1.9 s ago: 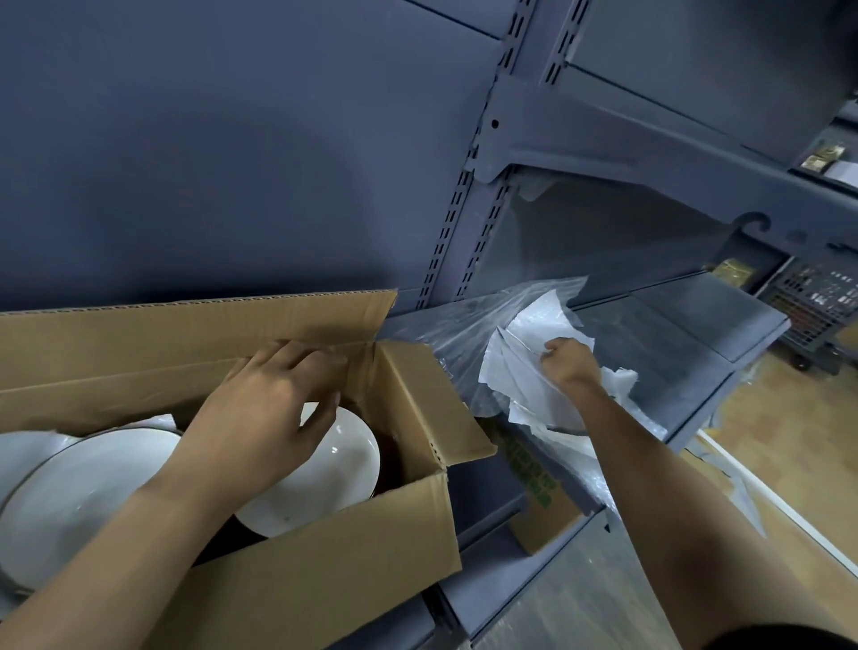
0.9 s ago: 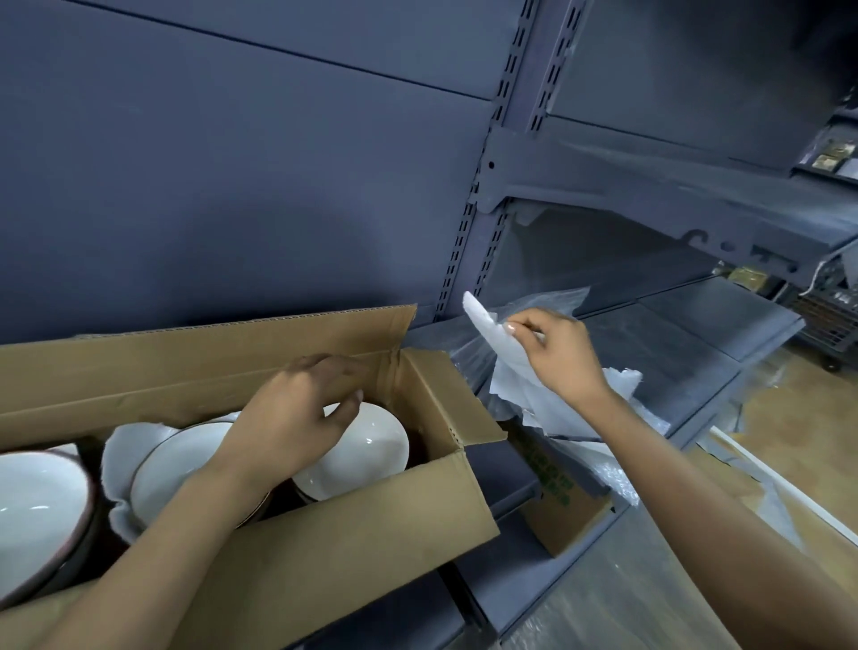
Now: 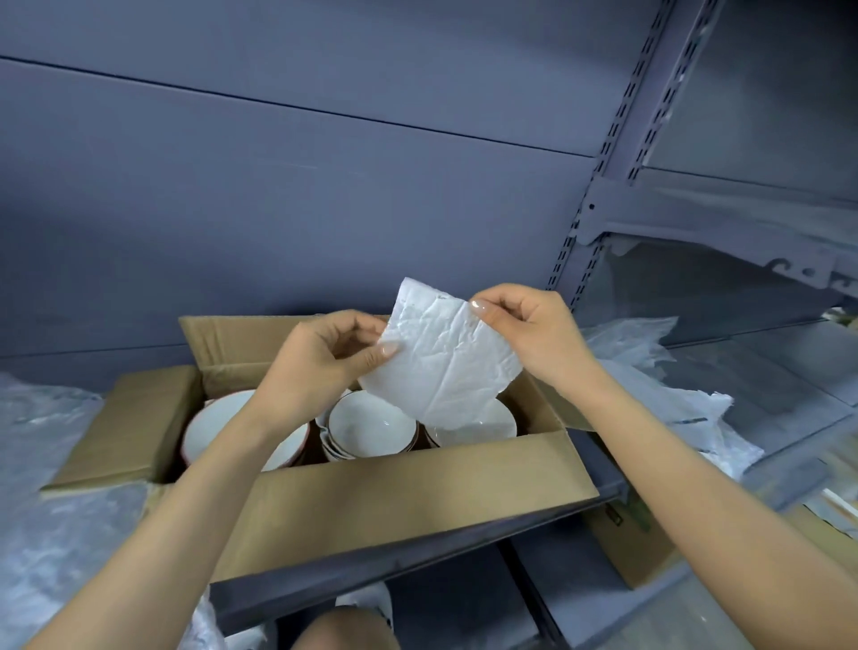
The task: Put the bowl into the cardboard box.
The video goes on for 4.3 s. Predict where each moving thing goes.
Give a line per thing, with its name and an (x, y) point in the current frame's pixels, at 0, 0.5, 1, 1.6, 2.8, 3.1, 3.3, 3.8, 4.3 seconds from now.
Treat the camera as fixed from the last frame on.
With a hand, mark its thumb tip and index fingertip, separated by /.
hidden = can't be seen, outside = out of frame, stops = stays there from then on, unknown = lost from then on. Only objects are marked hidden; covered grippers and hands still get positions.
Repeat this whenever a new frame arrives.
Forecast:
crumpled white foam sheet: (440, 355) (353, 381) (344, 382) (430, 367) (485, 398) (467, 412) (455, 417) (432, 434) (432, 434)
white bowl with dark rim: (476, 425) (476, 425) (468, 420) (554, 342) (562, 352) (551, 359) (517, 377) (487, 405) (475, 412)
left hand: (396, 344)/(394, 340) (321, 358)/(320, 356) (297, 364)/(289, 361) (403, 329)/(404, 329) (469, 375)/(467, 370) (439, 385)/(445, 386) (439, 387)/(443, 390) (424, 370)/(427, 367) (365, 366)/(370, 361)
right hand: (471, 302)/(465, 308) (460, 371)/(456, 364) (475, 396)/(494, 396) (580, 310)/(606, 327) (589, 325)/(614, 344) (575, 331)/(596, 349) (538, 347)/(561, 364) (500, 372)/(523, 378) (507, 385)/(511, 386)

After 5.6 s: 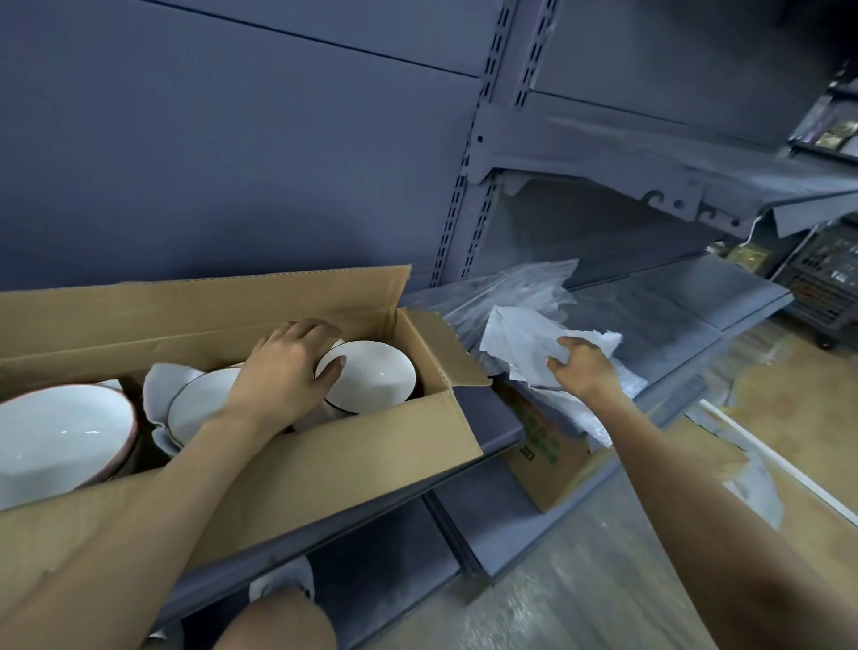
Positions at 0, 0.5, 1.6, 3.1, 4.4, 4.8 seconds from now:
rectangular white foam sheet: (530, 343) (533, 343) (314, 242) outside (215, 408) (222, 427)
stack of bowls with brown-rimmed top: (208, 406) (208, 406) (208, 406) (233, 409) (356, 344) (325, 352)
left hand: (342, 359)/(336, 345) (343, 359)/(339, 344) (325, 287)/(323, 299) outside (199, 404)/(208, 400) (212, 412)/(218, 404)
right hand: (549, 358)/(561, 340) (560, 359)/(557, 361) (358, 319)/(361, 330) (267, 385)/(279, 367) (378, 317)/(388, 330) (343, 320)/(355, 329)

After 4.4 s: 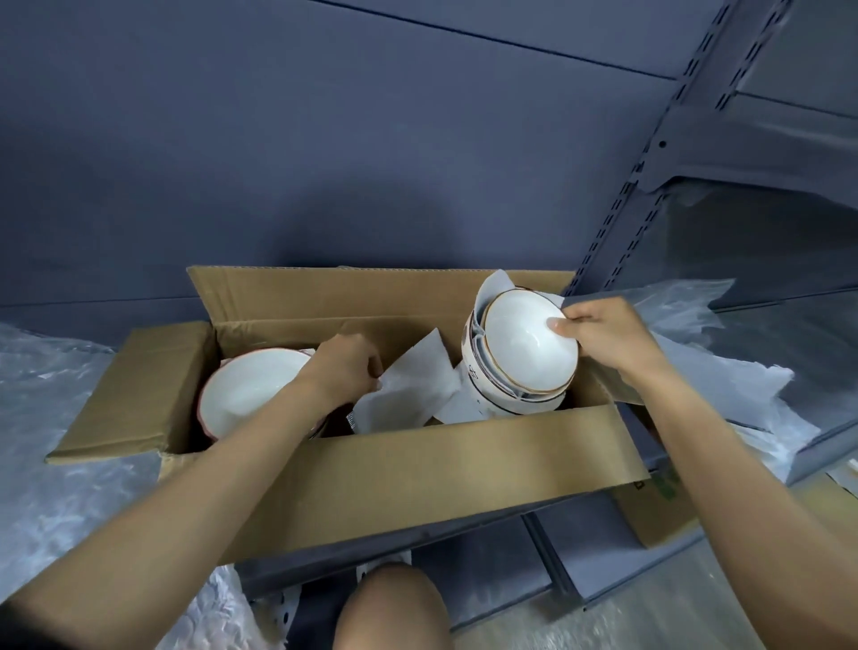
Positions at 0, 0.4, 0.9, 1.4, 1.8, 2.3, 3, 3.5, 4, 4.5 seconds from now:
rectangular white foam sheet: (406, 389) (402, 406) (350, 425) (350, 425) (350, 425) (350, 425) hidden hidden hidden hidden
silver foil-backed foam sheet: (727, 382) (727, 382) (727, 382) (727, 382) (727, 382) (727, 382) (727, 382) (697, 374) (674, 347) (536, 292)
stack of bowls with brown-rimmed top: (524, 346) (490, 350) (464, 348) (425, 377) (411, 392) (415, 392) (403, 392) stops
left hand: (374, 381)/(379, 378) (379, 390)/(382, 383) (381, 363)/(380, 357) (304, 336)/(310, 333) (287, 338)/(288, 337) (321, 343)/(322, 331) (500, 378)/(491, 353) (511, 369)/(515, 342) (521, 364)/(512, 344) (459, 291)/(450, 260)
right hand: (544, 322)/(552, 336) (507, 320)/(515, 330) (479, 318)/(489, 330) (441, 348)/(471, 347) (432, 371)/(453, 352) (427, 366)/(440, 373) (647, 365)/(654, 340) (690, 409)/(696, 391) (714, 347)/(712, 368) (605, 271)/(590, 287)

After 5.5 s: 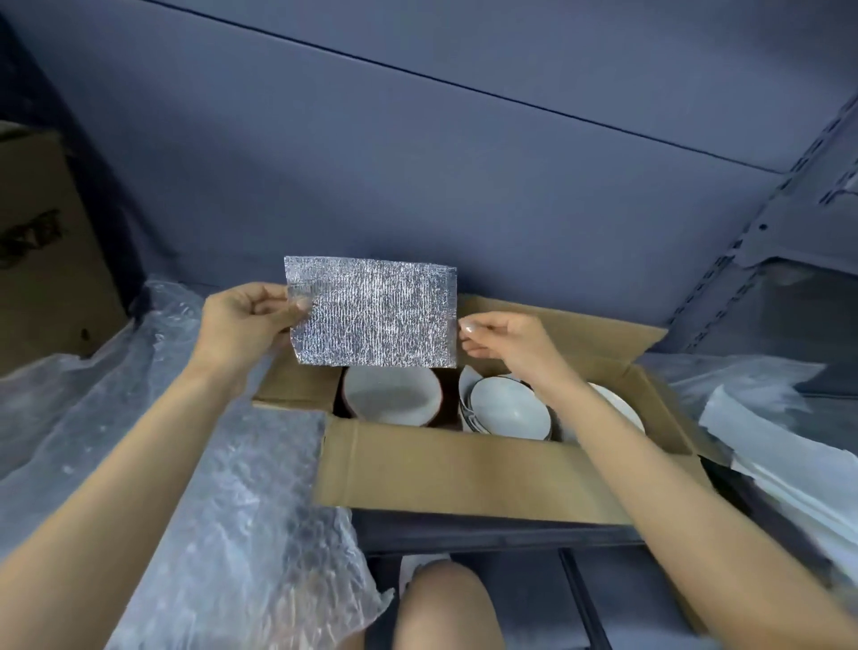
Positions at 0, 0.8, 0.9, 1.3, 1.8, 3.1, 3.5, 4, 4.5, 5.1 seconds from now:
silver foil-backed foam sheet: (373, 312) (316, 314) (311, 312) (324, 307) (383, 349) (403, 402) (355, 391) stops
stack of bowls with red-rimmed top: (391, 394) (392, 393) (392, 393) (412, 381) (537, 342) (514, 363) (487, 346) (421, 380) (413, 392) (414, 392)
left hand: (311, 301)/(303, 301) (254, 305)/(252, 301) (250, 304)/(247, 299) (263, 296)/(253, 293) (331, 315)/(330, 310) (394, 354)/(397, 340) (368, 301)/(367, 291) (322, 320)/(312, 299) (313, 332)/(306, 308) (329, 342)/(324, 312)
right hand: (467, 330)/(459, 326) (410, 384)/(436, 378) (411, 382)/(435, 377) (440, 360)/(463, 359) (555, 335)/(573, 347) (524, 342)/(533, 351) (499, 326)/(501, 329) (433, 356)/(457, 361) (425, 376)/(441, 374) (422, 377)/(450, 376)

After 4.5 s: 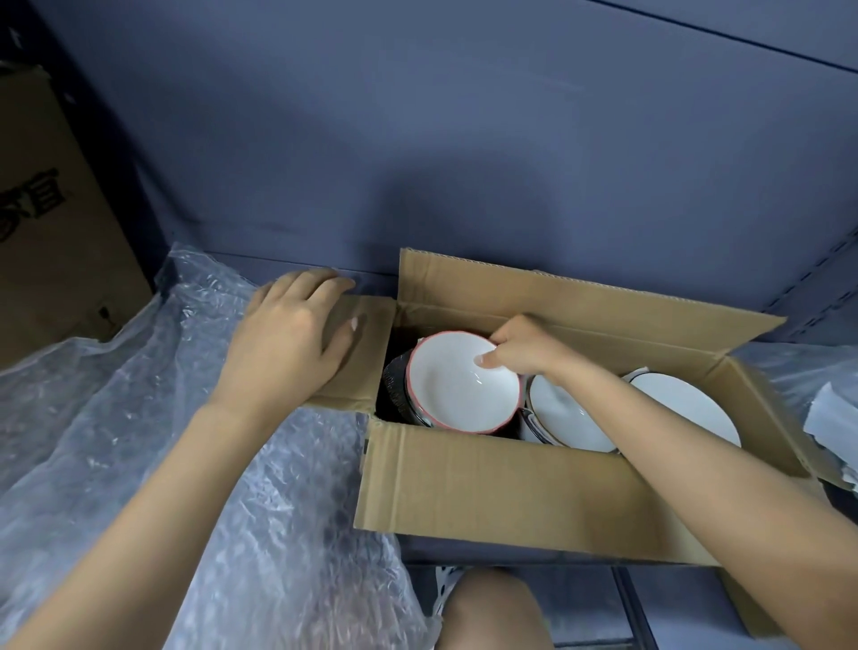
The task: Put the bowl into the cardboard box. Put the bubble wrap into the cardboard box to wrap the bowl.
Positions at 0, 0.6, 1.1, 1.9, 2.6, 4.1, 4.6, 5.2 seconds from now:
clear bubble wrap sheet: (282, 509) (282, 509) (282, 509) (282, 509) (306, 405) (536, 327) (531, 344) (518, 369)
left hand: (352, 318)/(343, 288) (370, 331)/(364, 293) (298, 378)/(288, 335) (154, 555)/(138, 497) (103, 418)/(85, 353) (340, 234)/(336, 282) (371, 248)/(365, 306) (346, 333)/(348, 345)
right hand: (476, 364)/(495, 363) (473, 365)/(508, 367) (474, 358)/(478, 316) outside (339, 445)/(306, 438) (853, 283)/(808, 278) (781, 300)/(756, 291) (720, 389)/(694, 406)

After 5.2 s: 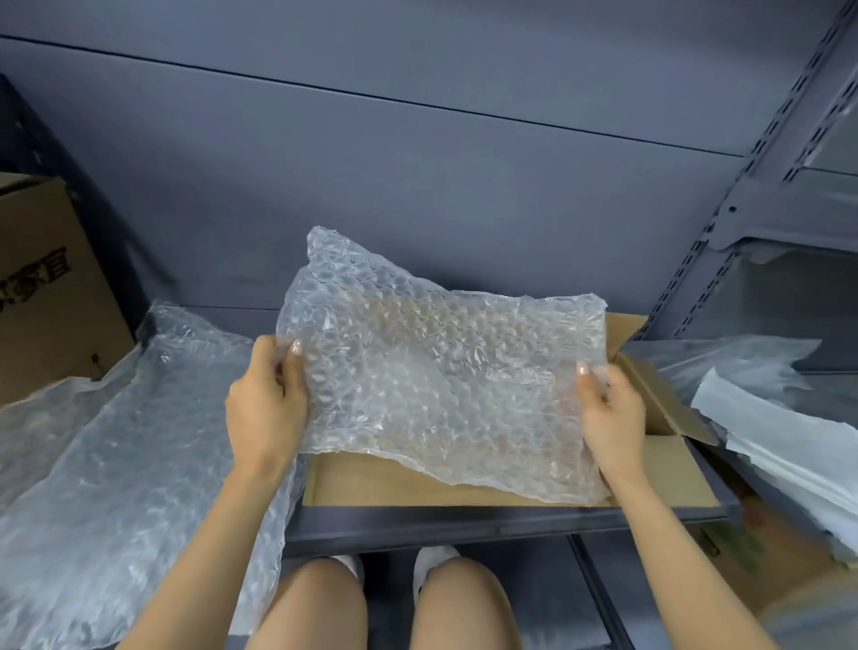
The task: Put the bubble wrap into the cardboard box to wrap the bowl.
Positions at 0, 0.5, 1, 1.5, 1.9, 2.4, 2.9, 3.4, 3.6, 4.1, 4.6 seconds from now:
clear bubble wrap sheet: (445, 375) (436, 410) (431, 405) (438, 394) (438, 384) (406, 400) (443, 380) (510, 364) (528, 357) (535, 341) (536, 326)
left hand: (292, 346)/(295, 357) (269, 378)/(272, 390) (278, 373)/(287, 369) (273, 363)/(284, 371) (323, 325)/(308, 348) (273, 356)/(260, 383) (311, 345)/(314, 368) (388, 325)/(387, 348) (392, 332)/(394, 340) (367, 346)/(369, 340) (362, 369)/(368, 369)
right hand: (579, 364)/(571, 383) (619, 351)/(632, 348) (417, 263)/(413, 288) (438, 251)/(449, 262) (407, 258)/(428, 270) (454, 285)/(471, 309) (476, 277)/(483, 266) (413, 442)/(425, 377) (455, 406)/(447, 388) (485, 373)/(481, 362) (500, 362)/(498, 350)

